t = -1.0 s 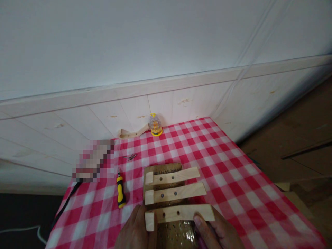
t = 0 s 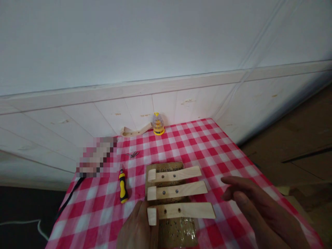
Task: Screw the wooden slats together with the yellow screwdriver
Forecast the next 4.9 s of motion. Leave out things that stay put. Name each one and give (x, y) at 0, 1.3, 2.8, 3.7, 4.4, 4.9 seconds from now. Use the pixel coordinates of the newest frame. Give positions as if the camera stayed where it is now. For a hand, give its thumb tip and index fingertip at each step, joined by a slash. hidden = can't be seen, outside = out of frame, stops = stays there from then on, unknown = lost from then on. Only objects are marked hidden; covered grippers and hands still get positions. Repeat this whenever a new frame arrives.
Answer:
left hand: (151, 208)/(155, 210) (153, 214)/(158, 204) (152, 210)/(157, 207) unknown
right hand: (233, 191)/(223, 182) (140, 151)/(140, 154) (195, 189)/(192, 201) unknown

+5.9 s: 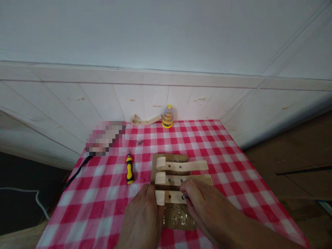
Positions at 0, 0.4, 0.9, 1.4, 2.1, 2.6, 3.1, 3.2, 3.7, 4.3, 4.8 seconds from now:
yellow and black screwdriver: (130, 169) (130, 169) (130, 169) (130, 169) (130, 169) (119, 172) (103, 177) (98, 178) (210, 186) (195, 193) (197, 196)
left hand: (154, 199)/(160, 196) (155, 199)/(161, 197) (155, 199)/(161, 196) (155, 200)/(160, 197) (156, 199)/(161, 195) (154, 193)/(161, 190) (153, 196)/(157, 190) (153, 198)/(159, 192) (155, 196)/(160, 195) stops
right hand: (188, 201)/(177, 197) (188, 205)/(176, 199) (189, 204)/(177, 198) (187, 198)/(180, 202) (199, 172)/(191, 181) unknown

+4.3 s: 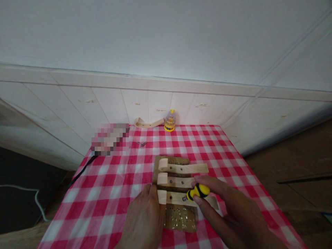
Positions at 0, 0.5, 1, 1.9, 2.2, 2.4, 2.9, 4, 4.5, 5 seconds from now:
yellow and black screwdriver: (196, 193) (197, 195) (198, 196) (197, 195) (198, 197) (199, 196) (201, 198) (202, 198) (201, 196) (204, 201)
right hand: (203, 196)/(196, 181) (207, 199)/(194, 184) (207, 197)/(196, 185) (205, 203)/(194, 185) (203, 199)/(192, 186) (203, 201)/(193, 182) (202, 200)/(192, 187) (205, 203)/(197, 185) (207, 201)/(198, 184) (208, 206)/(197, 190)

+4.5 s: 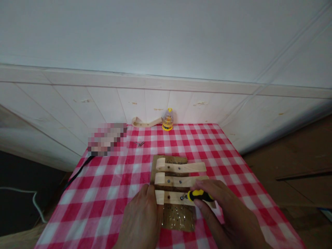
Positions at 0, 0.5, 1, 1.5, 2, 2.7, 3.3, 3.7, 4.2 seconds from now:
yellow and black screwdriver: (198, 196) (200, 201) (201, 203) (197, 200) (197, 200) (197, 201) (199, 201) (199, 199) (198, 198)
right hand: (203, 200)/(195, 184) (204, 206)/(194, 189) (208, 210)/(195, 188) (205, 202)/(192, 190) (206, 206)/(193, 192) (204, 209)/(191, 190) (205, 207)/(193, 190) (204, 205)/(193, 187) (206, 202)/(195, 187)

